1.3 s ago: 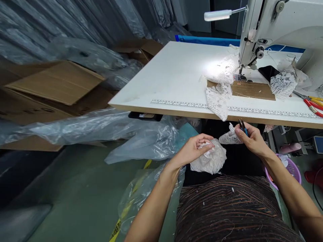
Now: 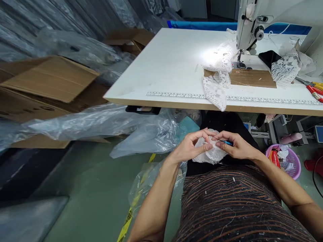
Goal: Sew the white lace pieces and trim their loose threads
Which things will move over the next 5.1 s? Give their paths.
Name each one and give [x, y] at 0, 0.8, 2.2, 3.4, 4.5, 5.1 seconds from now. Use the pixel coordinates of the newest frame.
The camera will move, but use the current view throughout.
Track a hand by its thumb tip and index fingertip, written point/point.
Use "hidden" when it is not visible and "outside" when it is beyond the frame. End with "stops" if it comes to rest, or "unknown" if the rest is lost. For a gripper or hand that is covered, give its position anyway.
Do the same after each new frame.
blue thread snips: [226, 142] [227, 140] [231, 138] [272, 89] stops
white lace piece: [212, 147] [212, 144] [214, 145] [241, 142] [238, 150] [236, 150]
white lace piece: [286, 69] [286, 69] [286, 69] [287, 65] [277, 89] [272, 88]
left hand: [215, 145]/[208, 147] [212, 141]/[204, 141] [208, 137]/[202, 130] [236, 132]/[237, 135] [241, 139]/[239, 138] [239, 137]/[238, 138]
right hand: [214, 145]/[211, 144] [215, 141]/[219, 143] [222, 138]/[220, 138] [292, 68]/[291, 77] [277, 74]/[273, 77] [274, 84]/[270, 86]

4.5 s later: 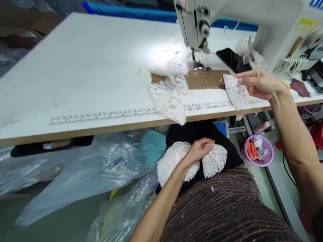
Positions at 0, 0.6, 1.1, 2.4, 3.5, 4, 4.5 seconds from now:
white lace piece: [215, 160] [212, 160] [212, 160] [209, 160] [209, 166] stops
white lace piece: [238, 92] [233, 92] [231, 92] [191, 169] [187, 171] [195, 166] [201, 168]
left hand: [216, 147]/[214, 145] [213, 145]/[213, 145] [213, 145]/[213, 145] [202, 169]/[200, 169] [188, 160]/[173, 152] [188, 159]/[184, 155] [198, 158]/[197, 147]
right hand: [235, 77]/[233, 79] [236, 86]/[233, 89] [234, 95]/[232, 93] [200, 182]/[201, 175] [199, 163]/[202, 158] [201, 159]/[205, 149] [196, 156]/[197, 152]

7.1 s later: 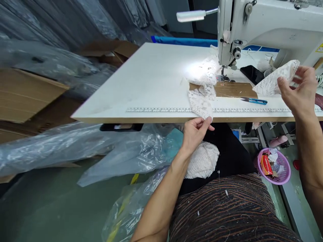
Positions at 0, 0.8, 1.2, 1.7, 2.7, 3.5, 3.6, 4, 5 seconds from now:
blue thread snips: [255, 101] [233, 118] [222, 153] [214, 146] [219, 133] [224, 171] [225, 172] [222, 169] [210, 146]
white lace piece: [277, 79] [271, 83] stops
white lace piece: [201, 103] [198, 158] [203, 159] [204, 161] [198, 162] hidden hidden hidden hidden
white lace piece: hidden [193, 116] [193, 116] [193, 116] [192, 114] [200, 180] [203, 182] [202, 174] [201, 165]
white lace piece: hidden hidden hidden hidden hidden [215, 143] [211, 142] [208, 136] [206, 132]
left hand: [212, 116]/[211, 128] [212, 168]/[214, 185] [206, 156]/[204, 152] [207, 152]/[210, 150] [206, 148]/[206, 152] [208, 161]/[210, 157] [210, 161]/[209, 159] [209, 154]/[212, 153] [209, 149]/[209, 150]
right hand: [277, 80]/[285, 70] [228, 119]/[232, 121] [209, 160]/[216, 163] [214, 142]/[216, 155] [208, 132]/[209, 132] [205, 178]/[221, 176] [207, 177]/[222, 177] [207, 174]/[221, 175] [208, 140]/[210, 151]

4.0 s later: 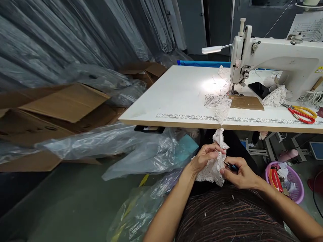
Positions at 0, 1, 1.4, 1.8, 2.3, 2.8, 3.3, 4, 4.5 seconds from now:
blue thread snips: [231, 167] [221, 150] [244, 126] [264, 105] stops
white lace piece: [214, 169] [212, 164] [213, 163] [217, 164] [229, 153] [227, 145] [217, 159] stops
left hand: [220, 154]/[222, 155] [219, 151]/[219, 153] [220, 152]/[219, 153] [219, 152]/[222, 155] [212, 161]/[211, 150] [213, 162]/[213, 164] [217, 160]/[212, 162] [213, 156]/[208, 156] [214, 155]/[206, 149]
right hand: [218, 171]/[229, 175] [219, 143]/[219, 155] [234, 124]/[233, 133] [223, 150]/[221, 146] [232, 143]/[233, 146] [230, 140]/[227, 144] [218, 160]/[219, 167] [220, 156]/[213, 163] [218, 156]/[222, 150]

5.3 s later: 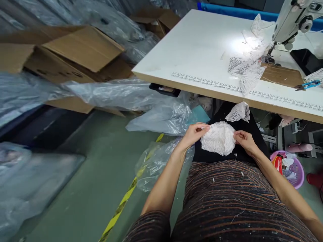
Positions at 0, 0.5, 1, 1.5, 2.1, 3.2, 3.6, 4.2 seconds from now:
blue thread snips: [309, 85] [309, 85] [309, 85] [309, 85] [309, 85] [309, 85] [309, 85] [296, 90]
left hand: [212, 128]/[210, 128] [211, 139]/[215, 137] [207, 135]/[208, 136] [217, 145]/[218, 148] [211, 135]/[210, 133] [199, 127]/[199, 124] [227, 143]/[231, 129] [243, 114]/[237, 108]
right hand: [231, 136]/[233, 135] [232, 136]/[234, 135] [232, 137]/[233, 136] [232, 135]/[233, 136] [215, 138]/[214, 140] [221, 135]/[217, 132] [254, 119]/[250, 119] [298, 94]/[293, 84]

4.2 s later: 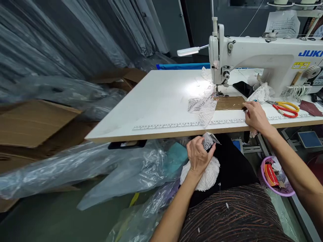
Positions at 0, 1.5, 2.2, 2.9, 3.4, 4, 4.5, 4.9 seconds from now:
blue thread snips: [245, 109] [211, 170] [199, 142] [199, 160] [204, 154] [209, 148] [217, 167] [200, 155]
white lace piece: [209, 141] [199, 178] [203, 171] [198, 175] [197, 173] [196, 172] hidden hidden
white lace piece: [207, 113] [199, 135] [183, 145] [194, 148] [194, 148] [195, 144] [198, 176] [199, 174]
left hand: [212, 142]/[204, 138] [200, 164]/[206, 165] [206, 163]/[205, 160] [198, 164]/[199, 163] [198, 162]/[198, 165] [191, 158]/[193, 156] [202, 161]/[204, 163] [201, 159]/[204, 159]
right hand: [247, 112]/[241, 106] [202, 177]/[206, 182] [191, 146]/[185, 143] [195, 156]/[208, 167] [198, 159]/[204, 167] [197, 149]/[206, 155] [203, 173]/[213, 177] [198, 150]/[204, 162]

